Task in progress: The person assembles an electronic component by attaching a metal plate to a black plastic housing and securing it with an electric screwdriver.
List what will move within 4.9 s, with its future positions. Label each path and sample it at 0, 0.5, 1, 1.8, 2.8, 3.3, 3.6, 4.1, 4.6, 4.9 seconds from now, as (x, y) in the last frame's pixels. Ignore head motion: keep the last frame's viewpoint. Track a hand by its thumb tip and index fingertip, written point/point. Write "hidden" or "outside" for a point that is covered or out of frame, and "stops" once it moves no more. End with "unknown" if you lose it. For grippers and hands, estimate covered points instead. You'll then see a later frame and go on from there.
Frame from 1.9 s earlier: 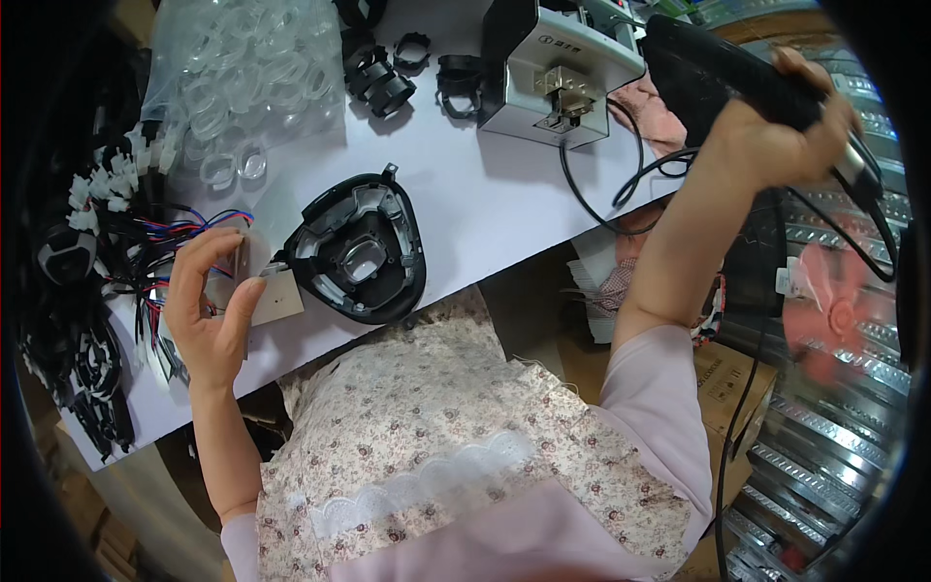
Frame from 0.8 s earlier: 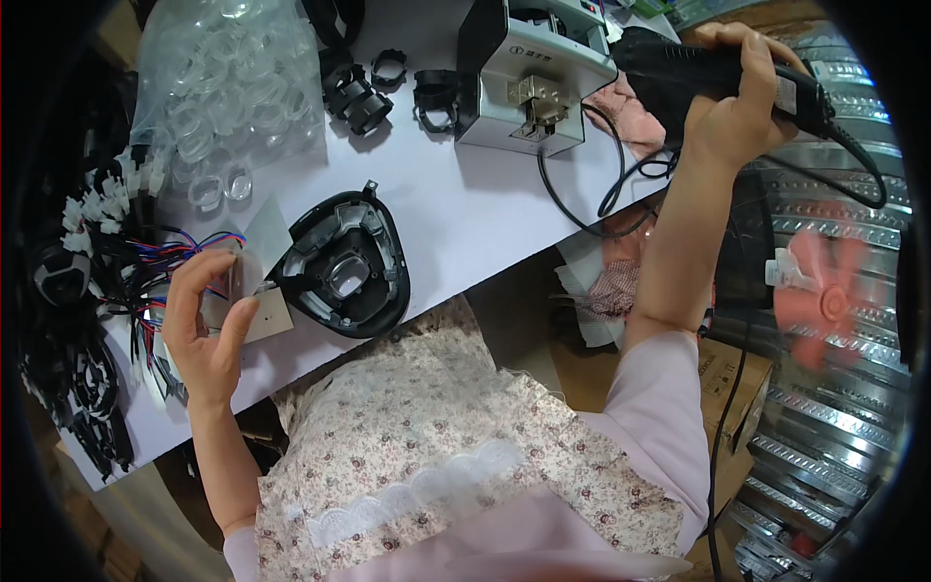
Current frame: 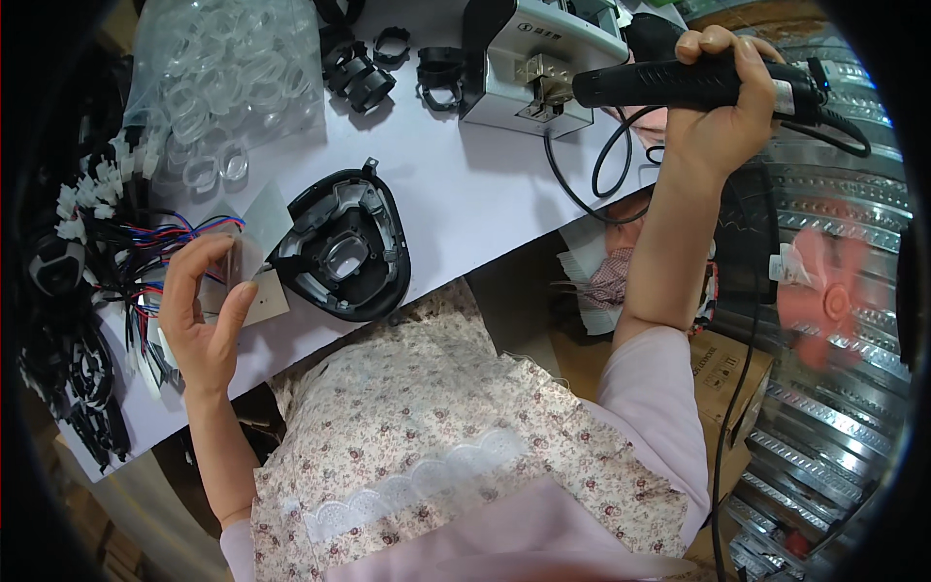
black electric screwdriver: (695, 86) (662, 67) (590, 126) (538, 124) (363, 180) (311, 187) (291, 206) (307, 186) (333, 206) (332, 245)
metal plate with wires: (259, 230) (255, 226) (310, 214) (307, 209) (342, 235) (339, 238) (338, 236) (338, 218) (337, 222) (342, 229)
left hand: (249, 283)/(226, 247) (243, 282)/(220, 248) (299, 270)/(263, 234) (292, 251)/(261, 214) (333, 271)/(309, 230) (335, 269)/(309, 234) (332, 265)/(305, 230) (327, 254)/(293, 219) (327, 258)/(290, 224) (326, 262)/(295, 227)
right hand: (747, 54)/(749, 44) (703, 5)/outside (750, 94)/(720, 54) (689, 97)/(652, 55) (409, 91)/(346, 59) (316, 77)/(258, 60) (261, 81)/(207, 70) (146, 92)/(181, 55) (178, 125)/(219, 89) (184, 207)/(194, 147)

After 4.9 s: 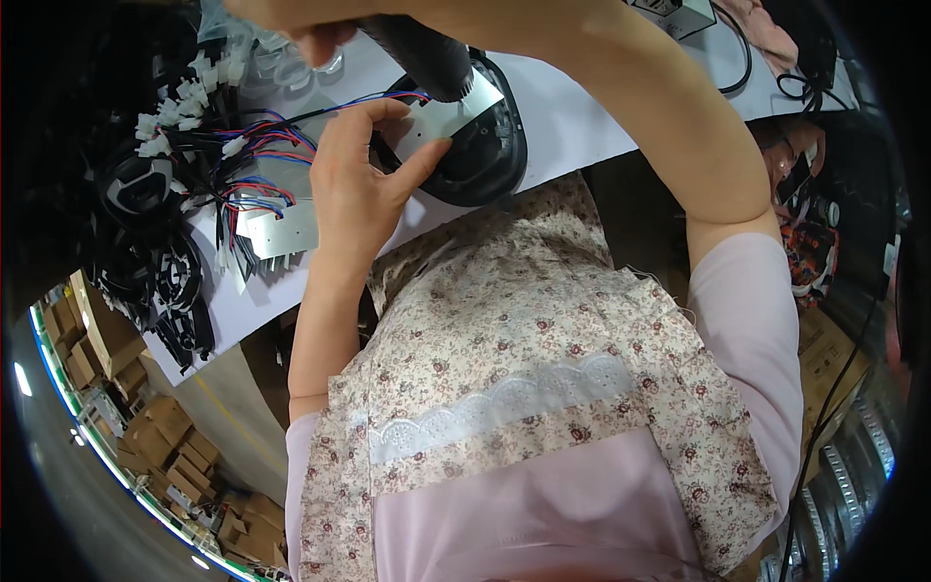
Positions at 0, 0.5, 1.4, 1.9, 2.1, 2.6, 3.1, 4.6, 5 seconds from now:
black electric screwdriver: (415, 44) outside hidden hidden outside outside (294, 62) (476, 1) (408, 15)
left hand: (433, 144)/(398, 109) (440, 142)/(408, 98) (435, 147)/(401, 94) (410, 153)/(379, 99) (417, 152)/(385, 96) (422, 147)/(397, 99) (425, 147)/(395, 101) (441, 150)/(410, 105) (442, 153)/(404, 104)

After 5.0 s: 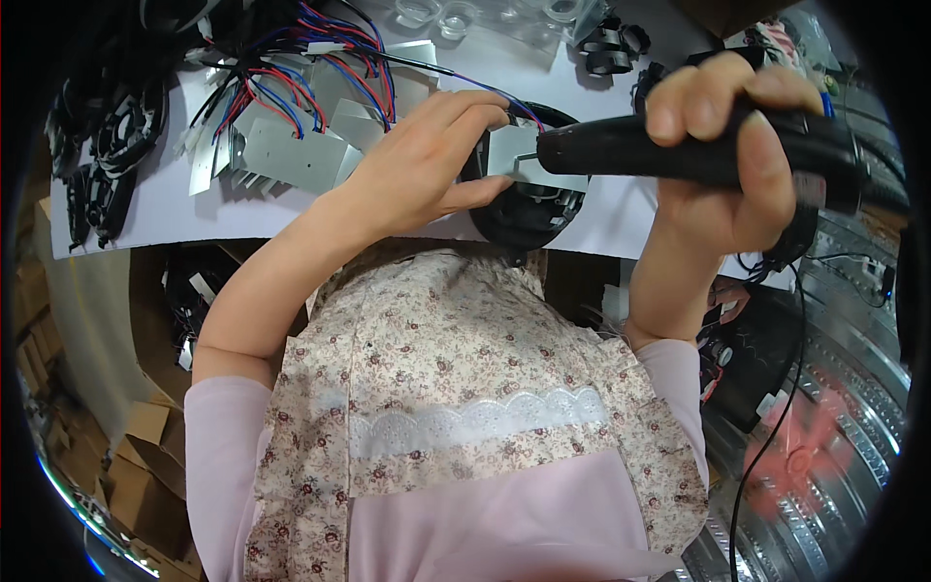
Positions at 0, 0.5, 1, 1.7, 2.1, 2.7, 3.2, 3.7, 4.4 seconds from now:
black electric screwdriver: (698, 148) (699, 131) (704, 175) (730, 155) (764, 239) (755, 237) (723, 183) (697, 179) (661, 195)
black plastic housing: (527, 178) (528, 175) (529, 173) (531, 176) (544, 170) outside (170, 328) hidden hidden
metal plate with wires: (535, 159) (538, 154) (539, 152) (541, 157) (549, 149) hidden (162, 336) hidden hidden
left hand: (499, 177)/(504, 117) (500, 174)/(506, 116) (503, 170)/(508, 111) (500, 179)/(508, 113) (511, 189)/(519, 110) (159, 87)/(129, 77) (177, 336)/(172, 341) (126, 117)/(113, 107) unknown
right hand: (773, 158)/(766, 76) (685, 102)/(716, 46) (781, 203)/(784, 129) (822, 188)/(825, 107) (833, 287)/(845, 251) (814, 278)/(820, 261) (796, 192)/(799, 177) (748, 143)/(769, 117) (625, 123)/(639, 88)

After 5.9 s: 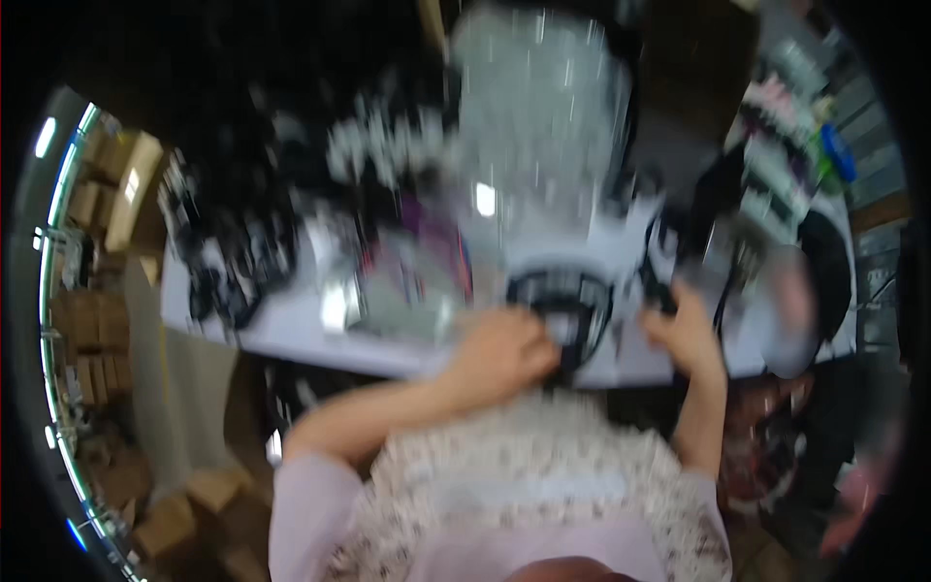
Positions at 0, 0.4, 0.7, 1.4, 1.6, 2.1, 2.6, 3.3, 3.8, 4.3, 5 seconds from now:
black electric screwdriver: (658, 291) (613, 320) (616, 332) (650, 356) (659, 357) (675, 339) (676, 334) (676, 336) (673, 337) (642, 344) (643, 355)
small black plastic ring: hidden (580, 306) (579, 323) (583, 298) (603, 316) (635, 283) (638, 279) (637, 282) (636, 281) (560, 301) (548, 300)
clear plastic lens: (504, 217) (504, 217) (504, 217) (504, 217) (504, 217) (520, 222) (538, 228) (571, 293) (554, 316) hidden hidden
left hand: (539, 370)/(549, 359) (580, 328)/(584, 283) (560, 326)/(572, 298) (576, 314)/(573, 295) (554, 300)/(552, 265) (516, 216)/(492, 190) (536, 220)/(540, 218) (558, 284)/(560, 258) (548, 308)/(547, 302) (560, 328)/(567, 276) (536, 329)/(551, 282)
right hand: (640, 315)/(650, 302) (599, 353)/(601, 318) (587, 366)/(584, 327) (634, 358)/(610, 309) (646, 366)/(628, 316) (643, 351)/(644, 303) (647, 348)/(646, 298) (643, 352)/(643, 304) (643, 350)/(643, 304) (616, 372)/(613, 319) (614, 377)/(612, 322)

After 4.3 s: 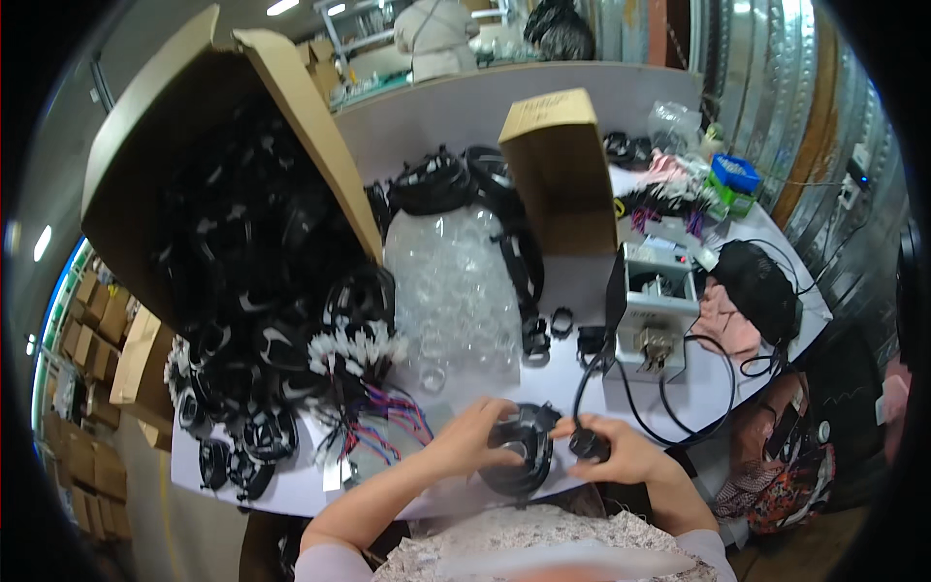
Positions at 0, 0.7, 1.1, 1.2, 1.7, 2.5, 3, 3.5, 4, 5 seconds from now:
black electric screwdriver: (589, 445) (588, 454) (572, 461) (572, 463) (569, 460) (594, 451) (582, 461) (582, 458) (616, 437) (674, 316)
metal plate with wires: (372, 463) (372, 463) (372, 463) (372, 463) (372, 463) (384, 463) (391, 461) stops
left hand: (518, 454)/(513, 412) (496, 460)/(498, 420) (502, 462)/(504, 430) (503, 463)/(505, 432) (510, 458)/(512, 430) (381, 482)/(382, 447) (506, 468)/(492, 432) (497, 461)/(480, 430) (385, 478)/(384, 439) (381, 483)/(374, 447)
right hand: (572, 475)/(558, 434) (569, 479)/(551, 438) (558, 481)/(542, 441) (556, 483)/(541, 441) (552, 477)/(539, 437) (573, 469)/(561, 426) (558, 473)/(548, 435) (562, 474)/(549, 437) (595, 452)/(587, 413) (672, 266)/(678, 256)

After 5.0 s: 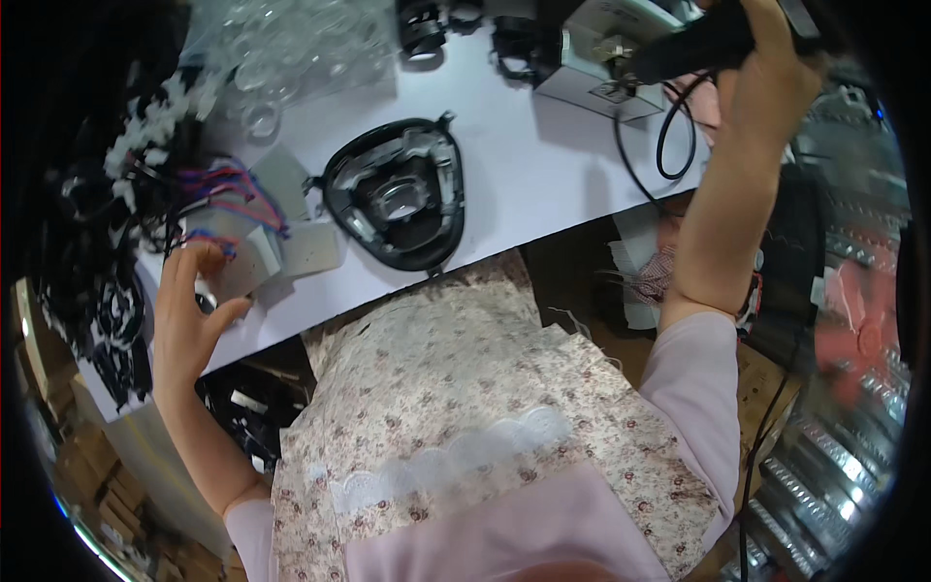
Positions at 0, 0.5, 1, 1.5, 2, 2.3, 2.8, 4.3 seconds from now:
black electric screwdriver: (720, 36) (661, 47) (572, 76) (464, 92) (387, 81) (648, 26) (750, 146) (774, 100)
metal plate with wires: (240, 266) (367, 173) (404, 173) (406, 170) (401, 163) (412, 174) (406, 168) (406, 168)
left hand: (236, 306)/(210, 257) (338, 229)/(320, 165) (381, 206)/(377, 151) (385, 208)/(381, 152) (386, 196)/(381, 147) (393, 213)/(388, 166) (393, 205)/(376, 156) (376, 213)/(353, 161)

